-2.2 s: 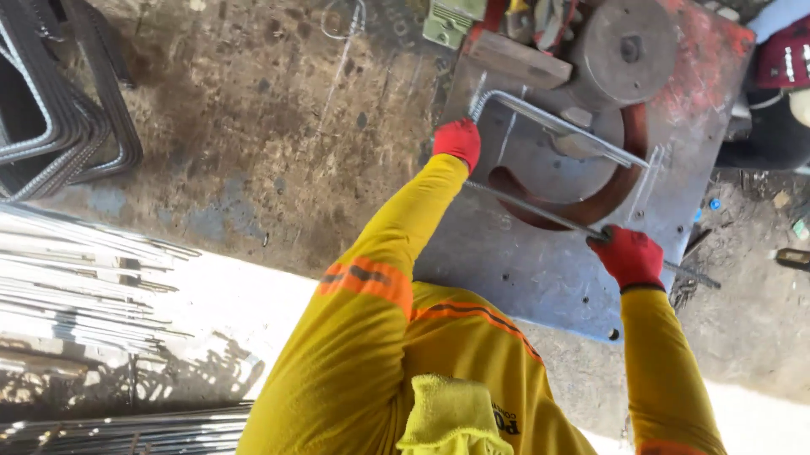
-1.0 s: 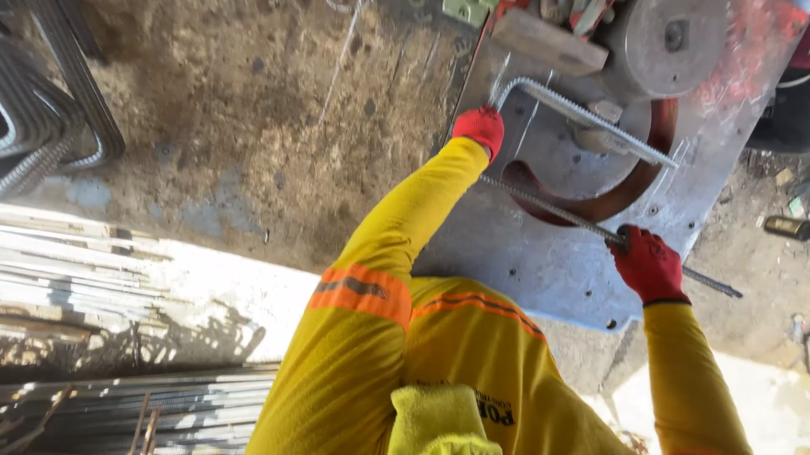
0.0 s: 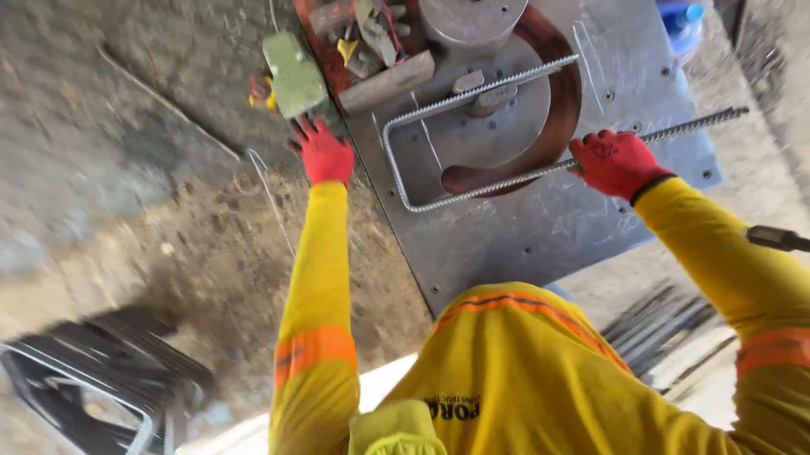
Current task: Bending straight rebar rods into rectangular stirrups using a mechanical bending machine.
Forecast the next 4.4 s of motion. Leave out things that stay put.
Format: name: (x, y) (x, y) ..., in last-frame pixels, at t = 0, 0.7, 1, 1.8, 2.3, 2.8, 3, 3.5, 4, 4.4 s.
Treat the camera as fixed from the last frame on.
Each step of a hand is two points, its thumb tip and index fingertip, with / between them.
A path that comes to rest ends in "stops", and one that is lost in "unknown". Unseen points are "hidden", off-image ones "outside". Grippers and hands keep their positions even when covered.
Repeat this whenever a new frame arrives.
bunch of bent rebar stirrups: (462, 99) (487, 104) (493, 105) (475, 105) (479, 104) (466, 110) (463, 111) (451, 115) (442, 117) (449, 112)
left hand: (349, 151)/(319, 124) (411, 196)/(397, 186) (422, 201)/(406, 191) (417, 196)/(402, 189) (424, 196)/(401, 185) (422, 197)/(393, 183) (421, 198)/(391, 181) (415, 199)/(392, 185) stops
right hand: (577, 172)/(583, 160) (595, 171)/(604, 165) (600, 171)/(610, 166) (592, 174)/(600, 161) (680, 123)/(699, 145) (674, 129)/(697, 149) (674, 132)/(704, 153) (683, 156)/(692, 160) (676, 153)/(688, 154) (673, 141)/(680, 148)

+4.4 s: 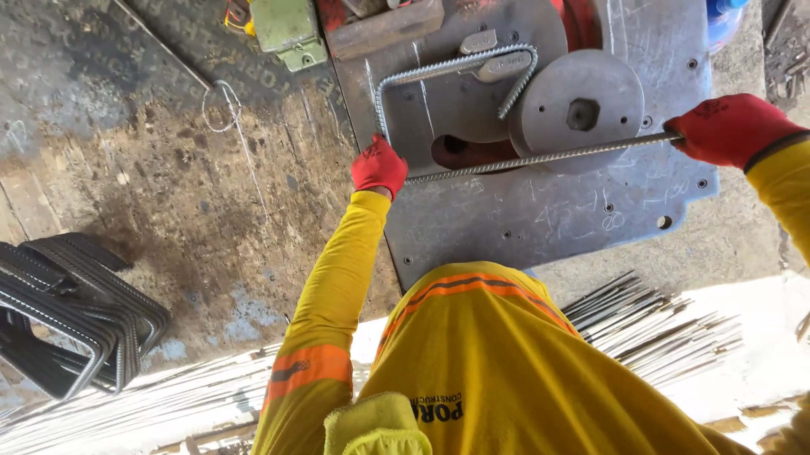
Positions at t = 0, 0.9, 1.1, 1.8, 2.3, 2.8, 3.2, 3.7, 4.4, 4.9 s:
bunch of bent rebar stirrups: (449, 66) (456, 71) (460, 75) (466, 80) (469, 138) (463, 115) (463, 111) (468, 125) (458, 119) (456, 120)
left hand: (402, 157)/(380, 144) (403, 156)/(389, 154) (406, 156)/(389, 151) (383, 91)/(400, 69) (361, 183)/(399, 180) (369, 170)/(400, 187) (383, 160)/(411, 160) (384, 143)/(366, 152) (373, 129)/(373, 129) (385, 148)/(373, 130)
right hand: (683, 140)/(688, 148) (729, 159)/(705, 153) (705, 174)/(688, 173) (682, 190)/(652, 171) (666, 85)/(680, 60) (617, 22)/outside (595, 47)/(611, 18) (521, 152)/(537, 151) (532, 148)/(512, 152) (501, 142)/(488, 142)

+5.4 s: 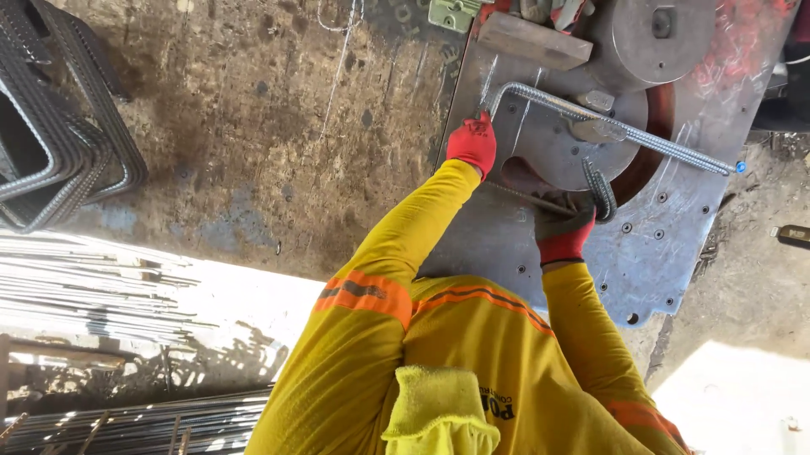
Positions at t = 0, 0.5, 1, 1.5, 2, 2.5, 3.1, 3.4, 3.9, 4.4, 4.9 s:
bunch of bent rebar stirrups: (557, 149) (554, 145) (552, 146) (565, 157) (573, 160) (585, 168) (572, 166) (574, 166) (558, 165) (566, 171) (563, 171)
left hand: (482, 129)/(482, 119) (480, 125)/(480, 116) (479, 119)/(479, 118) (488, 124)/(482, 113) (488, 141)/(479, 120) (496, 150)/(483, 131) (491, 146)/(481, 126) (484, 142)/(478, 126) (477, 139)/(467, 115) (489, 148)/(478, 128) (552, 124)/(557, 97)
right hand: (573, 188)/(561, 186) (564, 180)/(552, 182) (561, 184)/(548, 189) (587, 192)/(567, 197) (612, 200)/(589, 204) (624, 203)/(602, 208) (588, 197)/(580, 200) (597, 192)/(594, 195) (595, 194)/(586, 196) (602, 204)/(586, 204) (565, 195)/(558, 196)

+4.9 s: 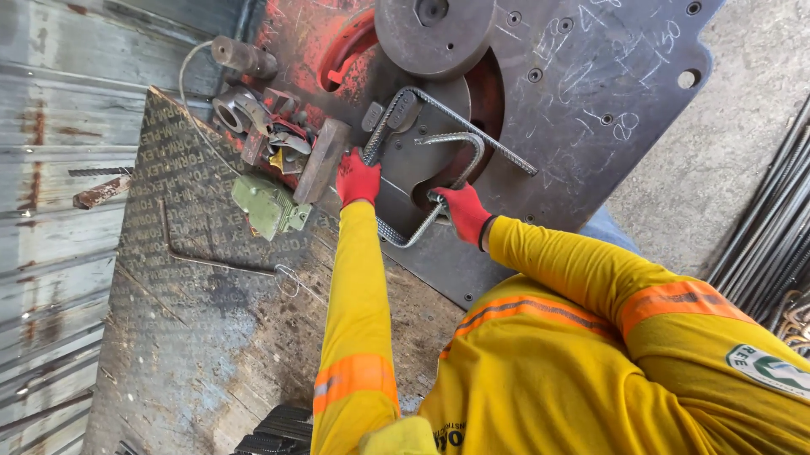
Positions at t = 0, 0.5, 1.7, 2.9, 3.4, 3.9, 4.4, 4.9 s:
bunch of bent rebar stirrups: (420, 164) (429, 150) (425, 166) (423, 178) (423, 176) (435, 165) (437, 153) (440, 156)
left hand: (377, 165)/(357, 152) (371, 160)/(355, 144) (400, 213)/(420, 210) (384, 232)/(404, 227) (418, 236)/(417, 215) (434, 218)/(434, 208) (406, 203)/(447, 211) (412, 204)/(447, 208)
right hand: (429, 189)/(440, 179) (438, 188)/(445, 174) (435, 146)/(433, 139) (471, 125)/(478, 149) (452, 131)/(466, 156) (468, 134)/(475, 155) (488, 136)/(488, 150) (490, 135)/(490, 149)

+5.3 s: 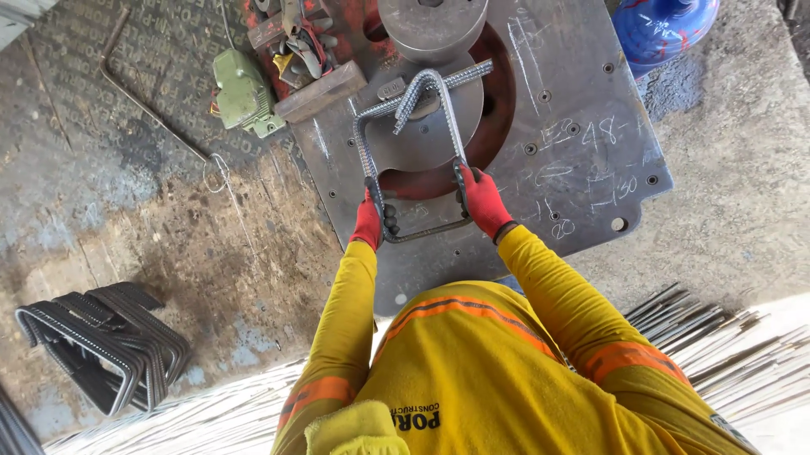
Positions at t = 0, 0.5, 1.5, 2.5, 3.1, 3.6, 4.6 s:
bunch of bent rebar stirrups: (415, 157) (416, 154) (420, 152) (422, 155) (430, 130) (440, 140) (392, 256)
left hand: (366, 181)/(391, 196) (358, 180)/(388, 194) (365, 181)/(381, 192) (366, 189)/(383, 193) (382, 188)/(381, 186) (395, 187)/(395, 187) (361, 320)/(368, 318)
right hand: (461, 166)/(454, 179) (449, 166)/(443, 182) (453, 163)/(444, 181) (453, 163)/(441, 177) (466, 170)/(456, 185) (455, 177)/(443, 191) (410, 300)/(414, 299)

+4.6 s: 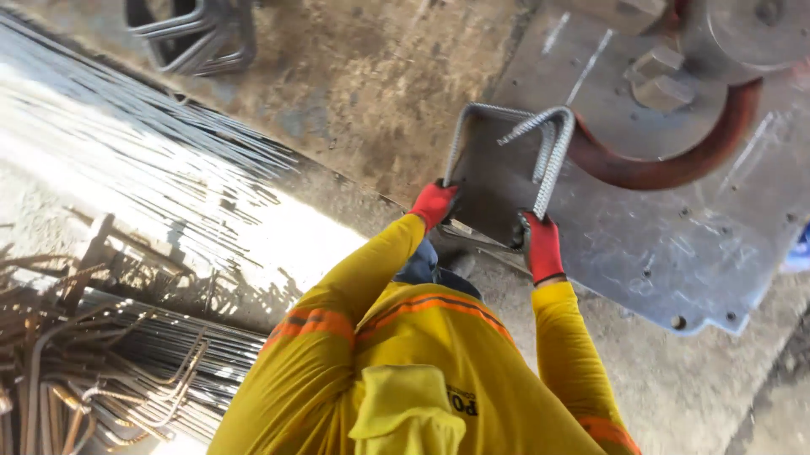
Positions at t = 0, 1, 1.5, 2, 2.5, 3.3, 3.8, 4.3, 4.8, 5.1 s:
bunch of bent rebar stirrups: (504, 177) (246, 12) outside outside outside stops
left hand: (467, 190)/(463, 196) (151, 44)/(165, 46) outside/(78, 6) outside/(66, 2) (126, 91)/(137, 93) outside outside outside outside outside
right hand: (518, 216)/(514, 219) (228, 28)/(251, 23) outside (241, 29)/(254, 11) (262, 91)/(266, 81) (33, 41)/(43, 6) (44, 45)/(54, 7) (37, 39)/(45, 1) (25, 29)/outside (12, 19)/outside

